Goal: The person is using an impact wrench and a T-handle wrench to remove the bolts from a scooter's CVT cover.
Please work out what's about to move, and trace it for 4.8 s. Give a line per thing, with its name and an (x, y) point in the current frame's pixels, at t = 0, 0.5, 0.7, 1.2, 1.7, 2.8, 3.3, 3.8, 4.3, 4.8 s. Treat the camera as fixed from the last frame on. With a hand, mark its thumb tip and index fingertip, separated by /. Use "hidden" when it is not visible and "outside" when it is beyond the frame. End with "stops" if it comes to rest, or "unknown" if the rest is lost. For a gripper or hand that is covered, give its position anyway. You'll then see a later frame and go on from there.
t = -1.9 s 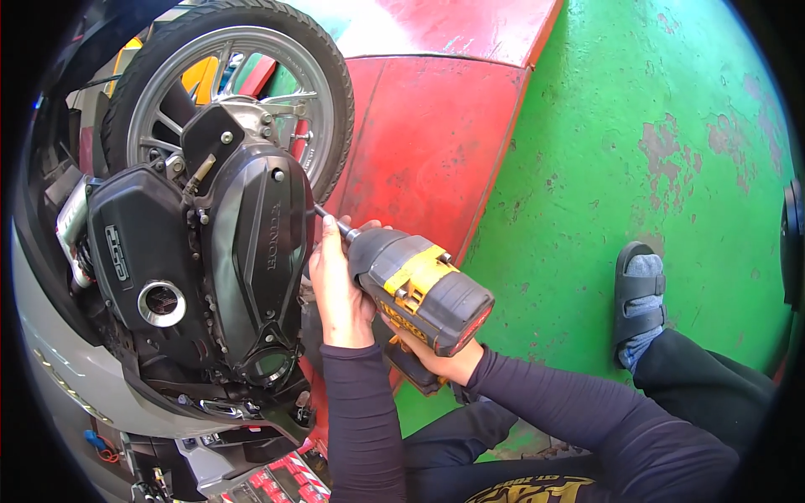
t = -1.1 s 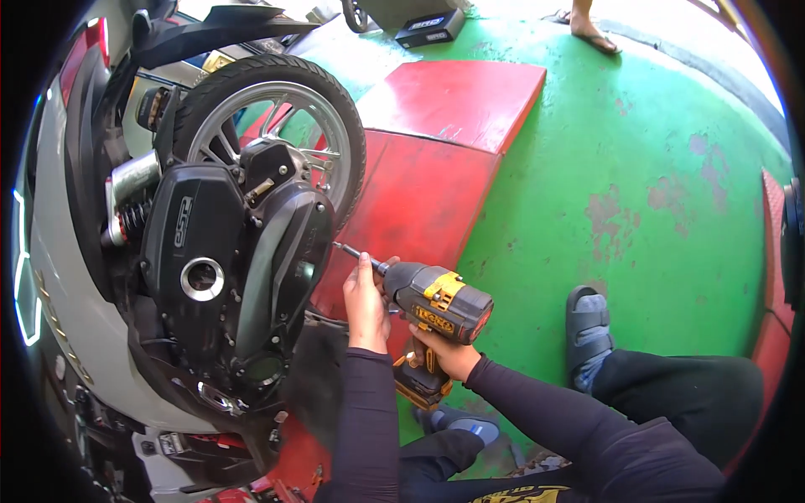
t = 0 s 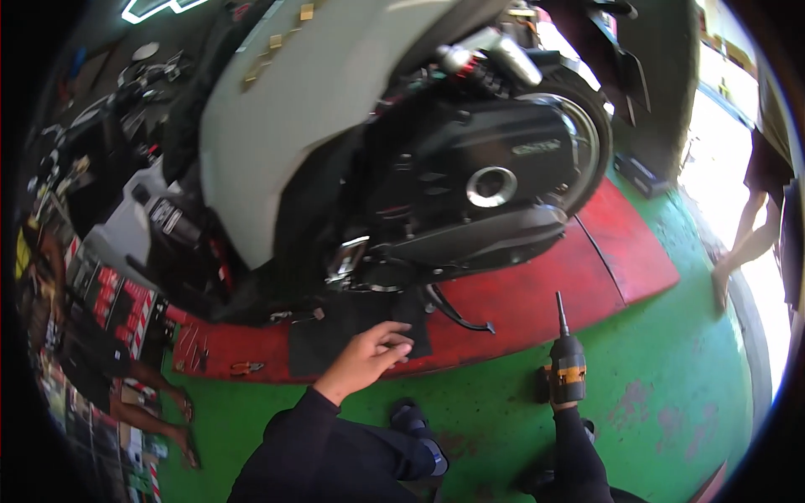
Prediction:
metal T-handle wrench: hidden (95, 391) (95, 391) (95, 391) (216, 375) (344, 369) (337, 355) stops
left hand: (402, 349)/(406, 329) (169, 397)/(169, 390) (161, 413)/(161, 418) (164, 387)/(173, 375) (162, 407)/(175, 396) (316, 448)/(325, 436) (301, 429)/(305, 419) (309, 428)/(306, 420) (293, 420)/(305, 416) (291, 422)/(302, 420)
right hand: (555, 365)/(559, 356) (580, 361)/(577, 343) (624, 358)/(633, 329) (631, 318)/(640, 271) (344, 439)/(350, 434) (346, 342)/(332, 350) (341, 328)/(329, 337) (342, 323)/(332, 336) (341, 325)/(331, 338) (336, 331)/(325, 342)

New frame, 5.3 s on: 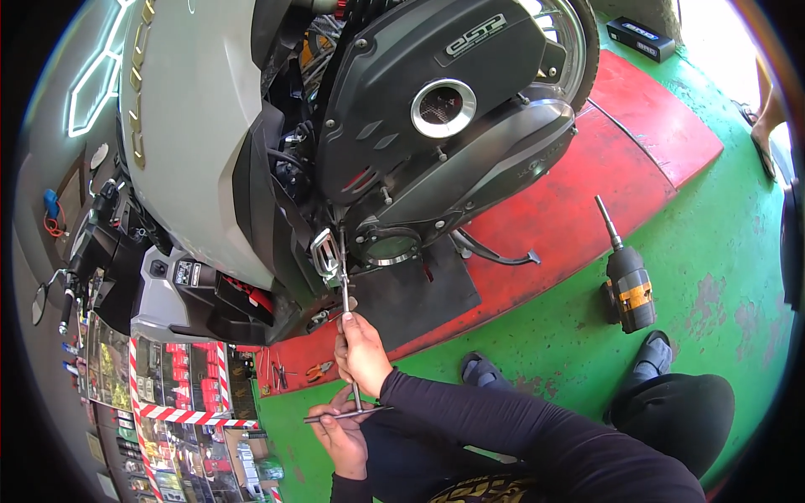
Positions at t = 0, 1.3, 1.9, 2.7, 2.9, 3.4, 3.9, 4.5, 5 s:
metal T-handle wrench: (350, 342) (354, 341) (359, 339) (365, 347) (369, 347) (375, 348) (388, 351) (399, 338) (380, 351)
left hand: (322, 415)/(335, 411) (371, 396)/(358, 368) (372, 393)/(355, 362) (309, 406)/(337, 431) (311, 406)/(341, 431) (319, 411)/(352, 433) (350, 393)/(372, 405) (381, 356)/(381, 355) (351, 394)/(383, 374)
right hand: (350, 317)/(342, 333) (357, 304)/(349, 324) (368, 316)/(371, 336) (390, 414)/(409, 410) (396, 411)/(416, 409) (406, 414)/(428, 410) (410, 415)/(434, 406) (386, 410)/(382, 402) (427, 405)/(431, 375)

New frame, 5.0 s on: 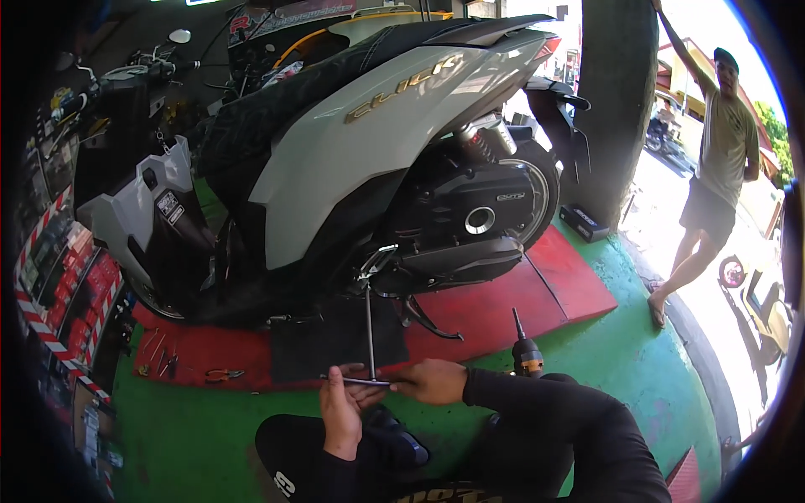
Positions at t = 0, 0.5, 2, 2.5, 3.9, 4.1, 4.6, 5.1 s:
left hand: (335, 370)/(359, 365) (352, 375)/(355, 371) (381, 352)/(394, 346) (383, 354)/(393, 344) (374, 350)/(387, 343) stops
right hand: (398, 390)/(396, 375) (362, 372)/(360, 355) (382, 382)/(385, 379) (374, 388)/(387, 379) (389, 404)/(398, 393) (385, 387)/(380, 385) (370, 384)/(385, 374) (373, 380)/(380, 363)

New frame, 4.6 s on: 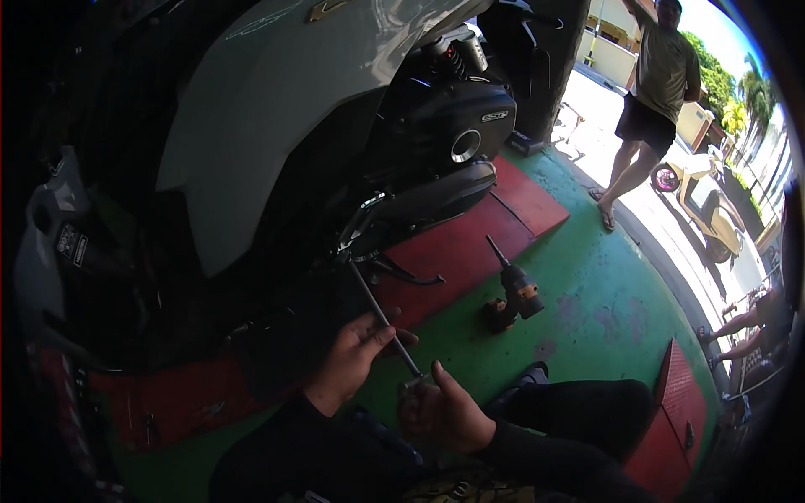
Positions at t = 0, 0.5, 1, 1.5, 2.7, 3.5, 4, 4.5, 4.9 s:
left hand: (391, 330)/(399, 312) (388, 329)/(397, 312) (385, 323)/(396, 310) (384, 321)/(397, 312) (397, 331)/(407, 325) (392, 327)/(402, 320) (399, 343)/(406, 340) stops
right hand: (411, 382)/(420, 361) (407, 372)/(409, 350) (405, 375)/(408, 362) (427, 379)/(418, 364) (413, 418)/(400, 385) (399, 457)/(375, 411) (404, 381)/(414, 349) (389, 440)/(371, 392) (462, 384)/(451, 342)

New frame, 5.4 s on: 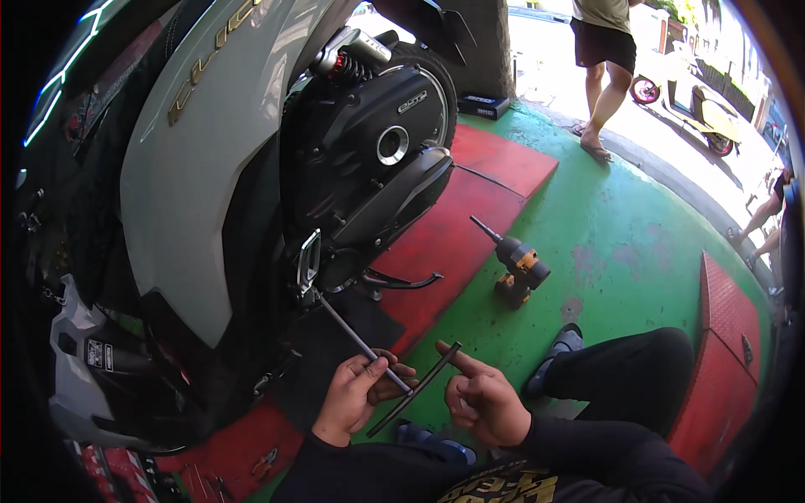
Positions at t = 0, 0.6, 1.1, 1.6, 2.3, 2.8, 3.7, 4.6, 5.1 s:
left hand: (382, 363)/(394, 360) (381, 359)/(394, 352) (376, 358)/(389, 351) (376, 355)/(389, 345) (374, 350)/(389, 343) (375, 346)/(389, 336) (363, 344)/(375, 331) (354, 333)/(339, 313) (329, 322)/(320, 300)
right hand: (454, 397)/(429, 364) (456, 382)/(459, 340) (452, 392)/(429, 362) (439, 413)/(431, 366) (414, 458)/(382, 395) (421, 465)/(384, 414) (424, 456)/(391, 421) (393, 356)/(404, 363) (387, 372)/(395, 375)

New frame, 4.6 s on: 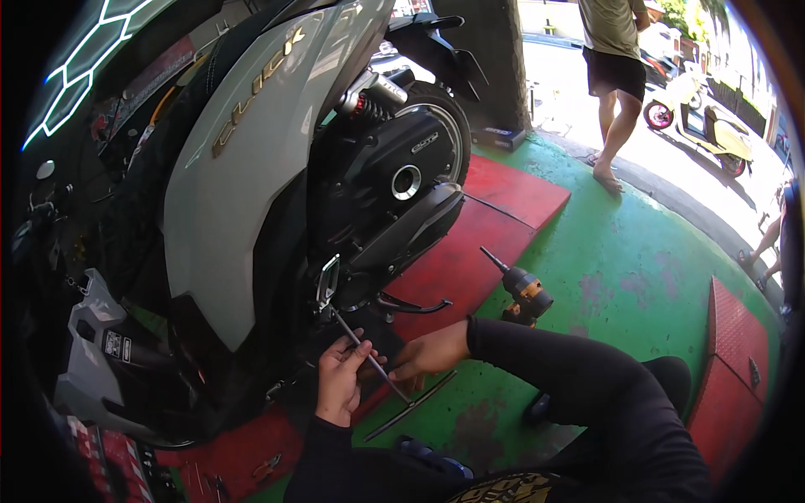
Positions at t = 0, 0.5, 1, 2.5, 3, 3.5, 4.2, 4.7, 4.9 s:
metal T-handle wrench: (375, 362) (372, 366) (363, 356) (396, 329) (384, 344) stops
left hand: (364, 347)/(352, 329) (342, 336)/(335, 316) (345, 306)/(335, 295) (330, 336)/(329, 332) (350, 322)/(348, 319) (357, 319)/(349, 319) (366, 313)/(371, 305) (381, 303)/(384, 296) (380, 303)/(384, 295)
right hand: (398, 369)/(408, 378) (392, 384)/(399, 388) (401, 391)/(393, 387) (408, 349)/(409, 344) (415, 321)/(410, 310) (371, 251)/(379, 239) (406, 212)/(416, 207) (472, 192)/(467, 190) (455, 181)/(455, 179)

